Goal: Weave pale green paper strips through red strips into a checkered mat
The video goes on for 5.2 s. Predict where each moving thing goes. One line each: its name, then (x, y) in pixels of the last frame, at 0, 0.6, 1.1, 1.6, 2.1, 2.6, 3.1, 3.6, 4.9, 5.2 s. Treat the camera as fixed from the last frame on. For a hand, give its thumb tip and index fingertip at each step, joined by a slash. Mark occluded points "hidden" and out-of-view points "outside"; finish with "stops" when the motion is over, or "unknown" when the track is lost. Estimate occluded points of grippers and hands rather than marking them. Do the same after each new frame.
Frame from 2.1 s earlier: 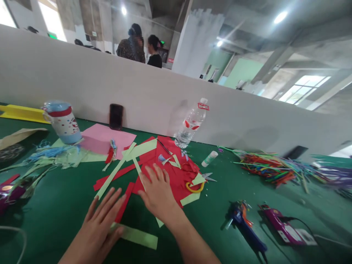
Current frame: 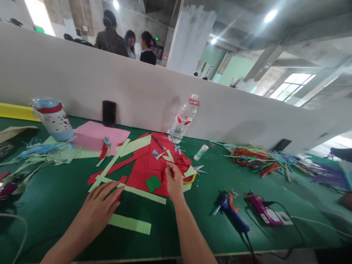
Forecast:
long pale green paper strip: (137, 192) (135, 194) (131, 170) (127, 177) (142, 175) (138, 196) (136, 197) (135, 197) (135, 182) (137, 181)
left hand: (116, 200)/(124, 187) (117, 188)/(117, 179) (106, 187)/(106, 192) (122, 200)/(125, 197) (131, 203)/(133, 207) (127, 185)/(139, 191) (131, 204)/(139, 196) (130, 207)/(137, 196) (121, 187)/(125, 181) (123, 187)/(126, 182)
right hand: (168, 168)/(165, 164) (159, 171)/(155, 169) (166, 168)/(166, 162) (146, 180)/(145, 170) (138, 177)/(134, 176) (151, 172)/(142, 169) (149, 173)/(140, 168) (149, 173)/(140, 167) (150, 173)/(146, 164) (153, 171)/(148, 163)

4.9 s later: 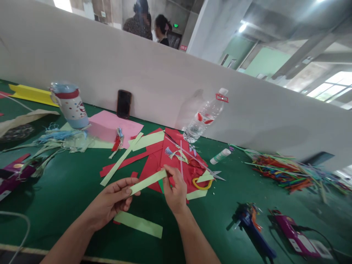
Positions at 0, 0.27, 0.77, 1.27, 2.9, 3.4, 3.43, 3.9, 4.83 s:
long pale green paper strip: (148, 181) (150, 181) (160, 181) (161, 178) (170, 173) stops
long red paper strip: (127, 162) (127, 162) (132, 160) hidden (125, 138) (123, 139) (123, 139) (123, 143) (124, 144)
yellow-handled scissors: (206, 180) (206, 180) (206, 180) (206, 180) (206, 180) (213, 185) (213, 185) (215, 186) (223, 189)
left hand: (134, 187)/(137, 180) (136, 187)/(139, 181) (131, 162)/(128, 155) unknown
right hand: (166, 175)/(163, 165) (169, 173)/(164, 164) (179, 168)/(174, 156) (174, 168)/(170, 158) (201, 180)/(198, 169) (208, 200)/(202, 190) (208, 199)/(202, 190) (207, 194)/(203, 195) (205, 178)/(205, 173)

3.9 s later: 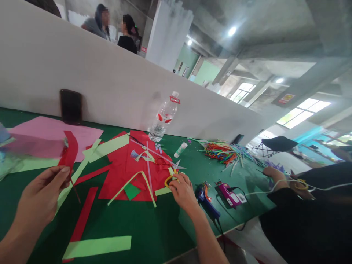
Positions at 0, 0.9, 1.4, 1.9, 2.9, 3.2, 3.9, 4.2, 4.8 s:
long pale green paper strip: (136, 175) (136, 175) (136, 175) (136, 175) (126, 185) (125, 185) (124, 186) (146, 172) (149, 169)
long red paper strip: (70, 155) (72, 156) (73, 155) (74, 155) (38, 150) (40, 152) (44, 156) (47, 155) (63, 157)
short red paper scrap: hidden (172, 172) (173, 179) (174, 187) stops
right hand: (171, 185)/(168, 186) (169, 171)/(169, 166) unknown

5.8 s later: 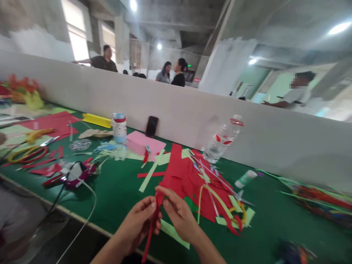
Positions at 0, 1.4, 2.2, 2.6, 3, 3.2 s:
folded pale green paper strip: (175, 234) (175, 234) (175, 234) (175, 234) (161, 248) (163, 243)
folded red paper strip: (148, 207) (148, 207) (148, 207) (148, 207) (148, 207) (143, 220)
long red paper strip: (155, 213) (166, 207) (170, 200) (170, 203) (152, 200) (161, 205)
left hand: (158, 202)/(157, 204) (161, 225)/(171, 202) (169, 213)/(171, 206) (166, 209)/(165, 220) (143, 222)/(146, 222) (144, 232)/(149, 228)

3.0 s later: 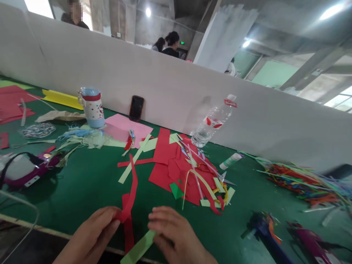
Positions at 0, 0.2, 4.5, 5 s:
folded pale green paper strip: (140, 248) (146, 234) (141, 219) (141, 219)
folded red paper strip: (128, 226) (127, 208) (127, 192) (127, 192)
long red paper strip: (133, 192) (144, 195) (146, 247) (161, 227)
left hand: (120, 220)/(124, 219) (122, 228)/(130, 222) unknown
right hand: (153, 238)/(145, 227) (142, 263)/(138, 243) (159, 211)/(162, 228) (161, 225)/(159, 210)

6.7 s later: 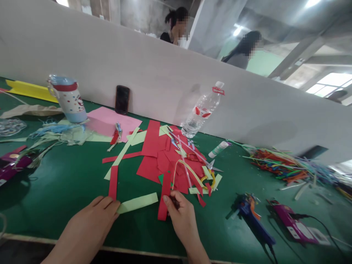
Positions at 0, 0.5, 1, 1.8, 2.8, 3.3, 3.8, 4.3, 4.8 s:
folded pale green paper strip: (137, 203) (136, 207) (129, 208) (123, 206) (123, 207) (126, 203) (126, 202) stops
long red paper strip: (164, 195) (165, 195) (161, 186) (154, 191) (148, 193) (126, 196) (128, 193) (131, 191) (127, 192)
right hand: (165, 195)/(168, 205) (164, 194)/(165, 199) (163, 193)/(162, 185) (163, 207)/(159, 199) (154, 214)/(147, 208) (140, 217)/(132, 212) (139, 214)/(135, 214) (136, 210)/(135, 220) (129, 215)/(127, 210)

